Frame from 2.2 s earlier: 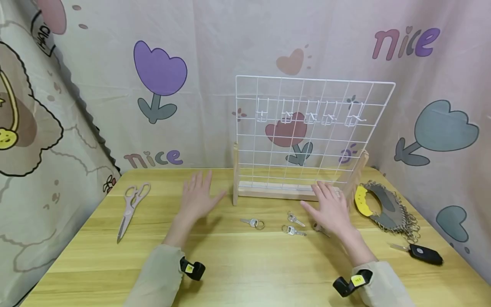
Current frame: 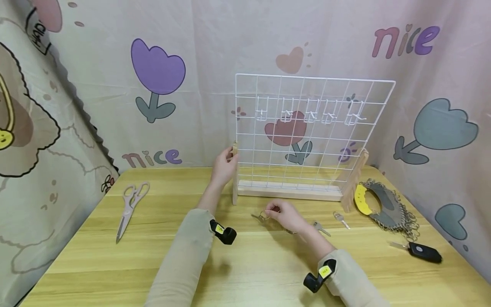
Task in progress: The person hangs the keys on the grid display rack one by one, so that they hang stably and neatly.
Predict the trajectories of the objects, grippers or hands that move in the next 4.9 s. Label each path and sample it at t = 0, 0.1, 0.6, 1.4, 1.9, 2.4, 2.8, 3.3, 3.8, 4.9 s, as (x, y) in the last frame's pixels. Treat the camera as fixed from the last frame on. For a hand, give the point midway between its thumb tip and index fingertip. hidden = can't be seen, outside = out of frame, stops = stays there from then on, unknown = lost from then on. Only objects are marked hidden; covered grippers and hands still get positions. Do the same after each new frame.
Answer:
silver key with ring: (261, 217) (265, 218) (277, 190) (267, 136) (262, 124) stops
right hand: (261, 215) (263, 212) (275, 185) (265, 125) (262, 112) (261, 119) (272, 135) (290, 163) (295, 195) (288, 215)

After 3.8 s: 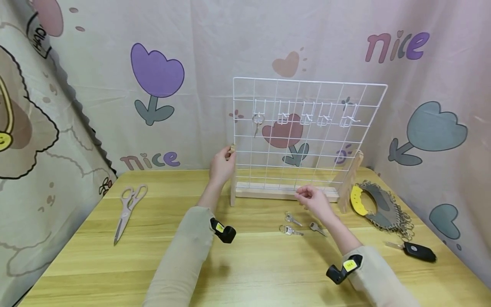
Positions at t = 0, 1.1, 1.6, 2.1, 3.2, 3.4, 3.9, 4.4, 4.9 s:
silver key with small ring: (292, 219) (292, 219) (296, 206) (300, 186) (288, 130) (288, 128) (287, 127) (284, 125) (282, 123)
right hand: (292, 196) (285, 216) (294, 202) (300, 180) (287, 123) (287, 118) (287, 117) (284, 121) (287, 141)

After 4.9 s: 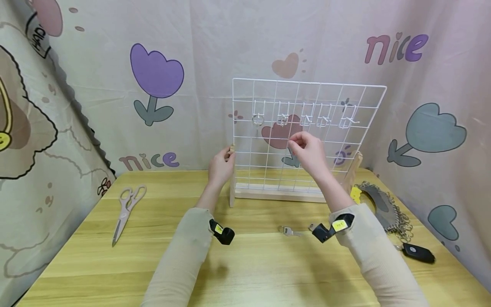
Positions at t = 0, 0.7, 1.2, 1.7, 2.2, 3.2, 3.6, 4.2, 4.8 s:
silver key with ring: (288, 231) (288, 231) (288, 231) (286, 231) (284, 231) (284, 239) (288, 230) (302, 192) (312, 149)
right hand: (286, 142) (290, 198) (281, 223) (278, 228) (275, 231) (279, 233) (284, 223) (300, 188) (308, 141)

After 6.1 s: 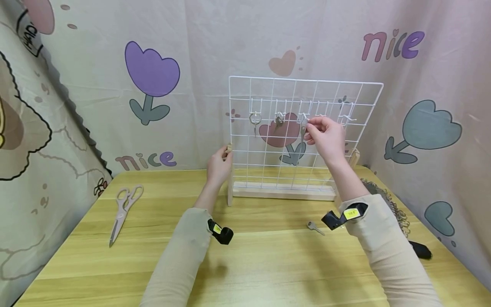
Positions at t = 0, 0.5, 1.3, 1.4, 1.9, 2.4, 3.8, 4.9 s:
dull silver key with small ring: (315, 227) (315, 227) (315, 227) (315, 227) (311, 224) (310, 224) (312, 217) (329, 150)
right hand: (304, 123) (311, 144) (310, 202) (310, 208) (306, 227) (306, 228) (309, 215) (329, 138)

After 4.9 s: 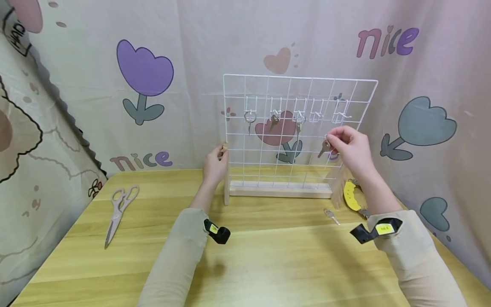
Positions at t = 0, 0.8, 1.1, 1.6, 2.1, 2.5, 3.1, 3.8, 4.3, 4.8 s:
dull silver key with small ring: (325, 148) (317, 129) stops
shiny silver key with small ring: (331, 216) (331, 216) (331, 216) (331, 216) (331, 216) (331, 216) (329, 213) (332, 215) (334, 216) (340, 195)
right hand: (325, 136) (319, 116) (319, 120) (325, 155) (329, 193) (327, 208) (324, 211) (324, 214) (328, 207) (339, 186)

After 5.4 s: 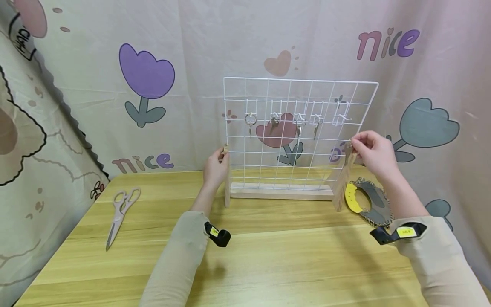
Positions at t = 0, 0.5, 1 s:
shiny silver key with small ring: (349, 151) (351, 132) (345, 131)
right hand: (351, 141) (352, 120) (347, 120)

